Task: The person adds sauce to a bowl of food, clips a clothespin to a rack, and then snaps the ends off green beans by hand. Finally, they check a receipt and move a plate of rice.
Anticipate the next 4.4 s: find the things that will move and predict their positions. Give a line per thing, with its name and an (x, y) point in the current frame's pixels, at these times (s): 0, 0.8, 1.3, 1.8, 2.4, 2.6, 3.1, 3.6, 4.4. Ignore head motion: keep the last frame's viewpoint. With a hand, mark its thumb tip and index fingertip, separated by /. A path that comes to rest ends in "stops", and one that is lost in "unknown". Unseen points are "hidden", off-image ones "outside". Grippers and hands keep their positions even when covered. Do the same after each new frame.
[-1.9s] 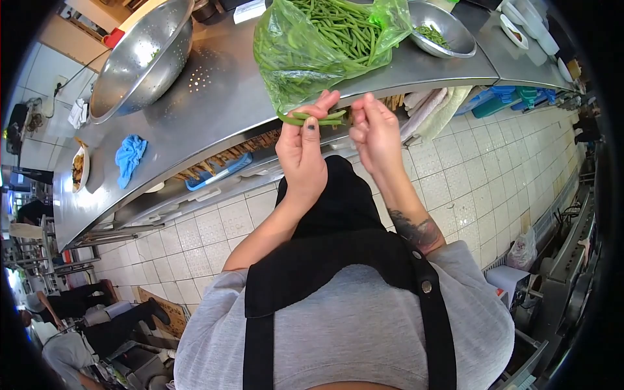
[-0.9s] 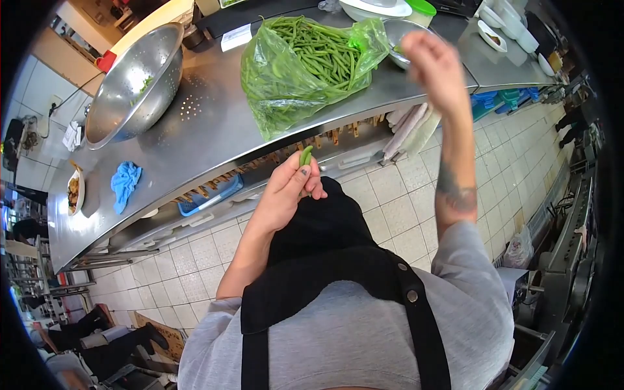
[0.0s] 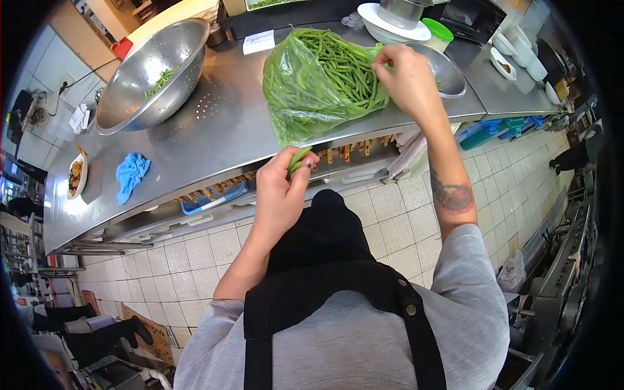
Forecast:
handful of green beans: (298, 160) (312, 162) (305, 150) (308, 144) (289, 148) (305, 164) (276, 172) (308, 166) (282, 154)
left hand: (308, 162)/(310, 161) (318, 162)/(322, 154) (314, 148)/(315, 133) (321, 146)/(325, 141) (301, 139)/(307, 134) (308, 151)/(315, 147) (271, 150)/(285, 158) (312, 153)/(316, 138) (285, 144)/(298, 147)
right hand: (376, 65)/(382, 65) (372, 86)/(382, 82) (375, 79)/(375, 75) (335, 127)/(336, 125) (325, 147)/(322, 148) (383, 89)/(380, 85) (357, 59)/(361, 55) (383, 109)/(387, 107) (322, 165)/(317, 166)

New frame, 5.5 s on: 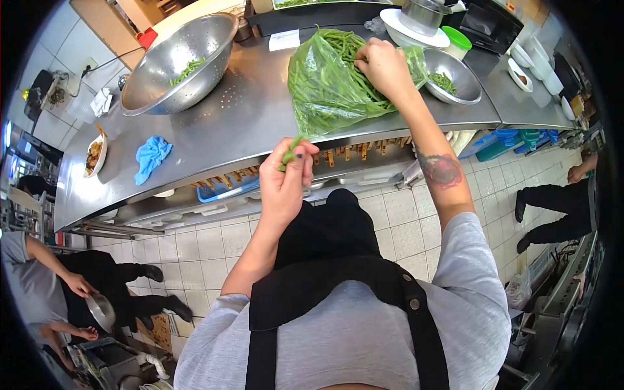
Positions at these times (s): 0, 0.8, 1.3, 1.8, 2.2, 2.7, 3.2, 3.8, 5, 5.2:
handful of green beans: (291, 153) (367, 85) (359, 89) (334, 122) (336, 136) (324, 160) (324, 160) (299, 153) (289, 152) (289, 160)
left hand: (301, 145)/(312, 153) (372, 91)/(380, 79) (373, 82)/(382, 88) (347, 119)/(351, 129) (345, 129)/(354, 142) (333, 165)/(337, 168) (336, 161)/(340, 169) (297, 138)/(307, 147) (290, 146)/(299, 149) (281, 149)/(290, 160)
right hand: (362, 59)/(365, 57) (393, 84)/(391, 80) (378, 75)/(378, 74) (374, 106)/(377, 103) (356, 96)/(348, 100) (340, 150)/(338, 145) (349, 145)/(345, 141) (331, 169)/(324, 170) (356, 136)/(350, 139) (433, 70)/(427, 68)

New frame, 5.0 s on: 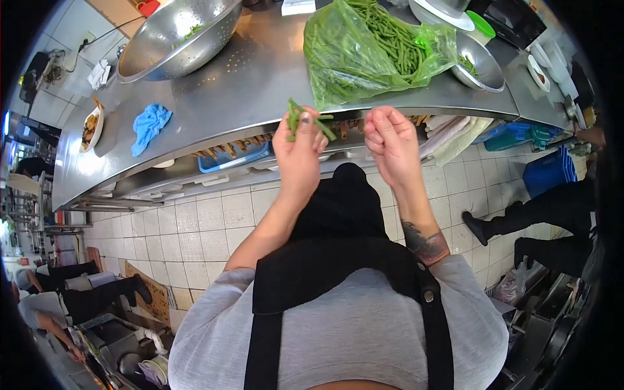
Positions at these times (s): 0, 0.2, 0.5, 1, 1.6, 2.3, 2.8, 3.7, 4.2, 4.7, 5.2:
handful of green beans: (304, 120) (303, 129) (302, 146) (294, 135) (378, 79) (306, 46) (330, 73) (305, 96) (375, 111) (371, 128) (331, 98)
left hand: (306, 113)/(316, 118) (295, 116)/(304, 130) (292, 125)/(303, 138) (293, 124)/(304, 134) (380, 77)/(379, 64) (308, 34)/(325, 35) (329, 67)/(346, 64) (311, 81)/(321, 93) (371, 107)/(374, 87) (366, 125)/(368, 113) (338, 90)/(350, 102)
right hand: (380, 108)/(373, 111) (467, 51)/(460, 48) (456, 28)/(457, 23) (407, 38)/(409, 33) (395, 65)/(393, 58) (359, 60)/(354, 55) (414, 43)/(404, 35) (421, 39)/(421, 33) (402, 93)/(398, 90) (399, 109)/(389, 117) (368, 119)/(355, 124)

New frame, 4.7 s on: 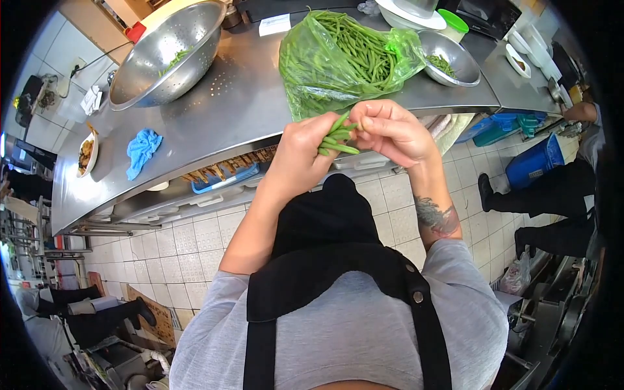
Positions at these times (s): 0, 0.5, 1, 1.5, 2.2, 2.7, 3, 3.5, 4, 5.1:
handful of green beans: (337, 137) (299, 114) (331, 149) (174, 59) (169, 66) stops
single green bean: hidden hidden hidden hidden (369, 67) (369, 63) (376, 61) (346, 34) (332, 37) hidden
left hand: (338, 135)/(338, 123) (306, 106)/(319, 115) (338, 125)/(342, 114) (173, 36)/(161, 26) (351, 68)/(349, 50) (365, 71)/(359, 66) (374, 60)/(375, 61) (353, 39)/(364, 40) (326, 38)/(330, 36) (345, 97)/(353, 101)
right hand: (365, 116)/(358, 125) (340, 129)/(328, 136) (389, 80)/(375, 82) (414, 39)/(409, 27) (391, 61)/(394, 57) (394, 64)/(387, 57) (388, 52)/(381, 49) (382, 69)/(380, 63) (400, 67)/(399, 60) (373, 115)/(380, 109)

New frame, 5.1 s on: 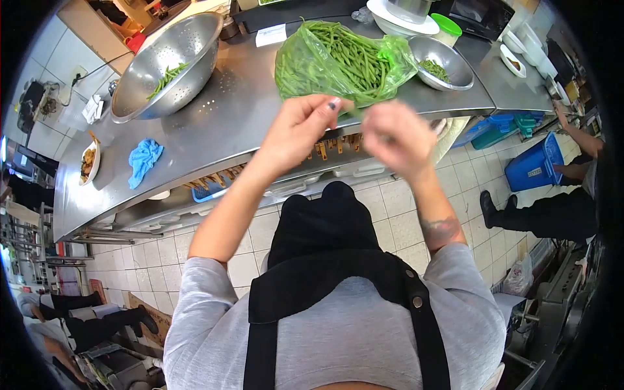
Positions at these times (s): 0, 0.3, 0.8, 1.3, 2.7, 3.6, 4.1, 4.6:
small bunch of green beans: (351, 110) (322, 151) (320, 162) (317, 167) (323, 162) (300, 153) (360, 201) (231, 139)
left hand: (337, 106)/(345, 110) (323, 131)/(328, 148) (321, 167)/(310, 166) (318, 156)/(321, 163) (330, 169)/(330, 155) (295, 148)/(306, 146) (351, 208)/(350, 199) (228, 150)/(237, 131)
right hand: (364, 123)/(371, 117) (341, 173)/(341, 158) (335, 158)/(333, 152) (340, 128)/(338, 128) (343, 147)/(350, 144) (337, 159)/(333, 165) (345, 187)/(337, 176) (482, 37)/(484, 28)

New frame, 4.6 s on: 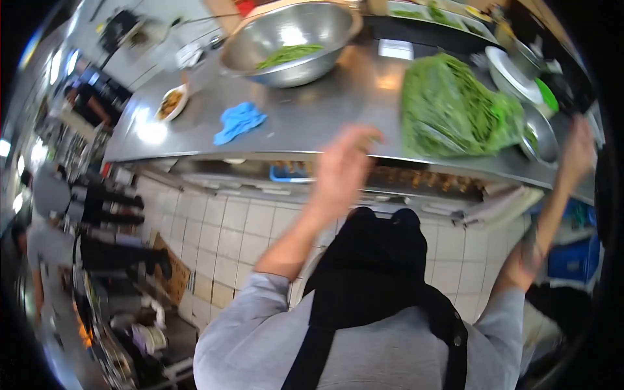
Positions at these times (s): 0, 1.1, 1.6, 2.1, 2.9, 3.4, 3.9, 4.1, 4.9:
pair of green beans: hidden (490, 101) (511, 81) (514, 122) (388, 192) (390, 191) (389, 192) (379, 184) (379, 186)
left hand: (362, 152)/(376, 138) (162, 196)/(158, 185) (173, 196)/(176, 178) (192, 186)/(213, 161) (397, 184)/(407, 185) (395, 196)/(400, 197) (390, 179)/(402, 185) (380, 173)/(391, 176) (373, 176)/(382, 173)
right hand: (576, 124)/(578, 115) (495, 102)/(499, 100) (509, 88)/(513, 90) (516, 127)/(510, 123) (388, 211)/(384, 204) (414, 199)/(415, 189) (426, 185)/(421, 188) (406, 202)/(401, 208) (394, 201)/(386, 205)

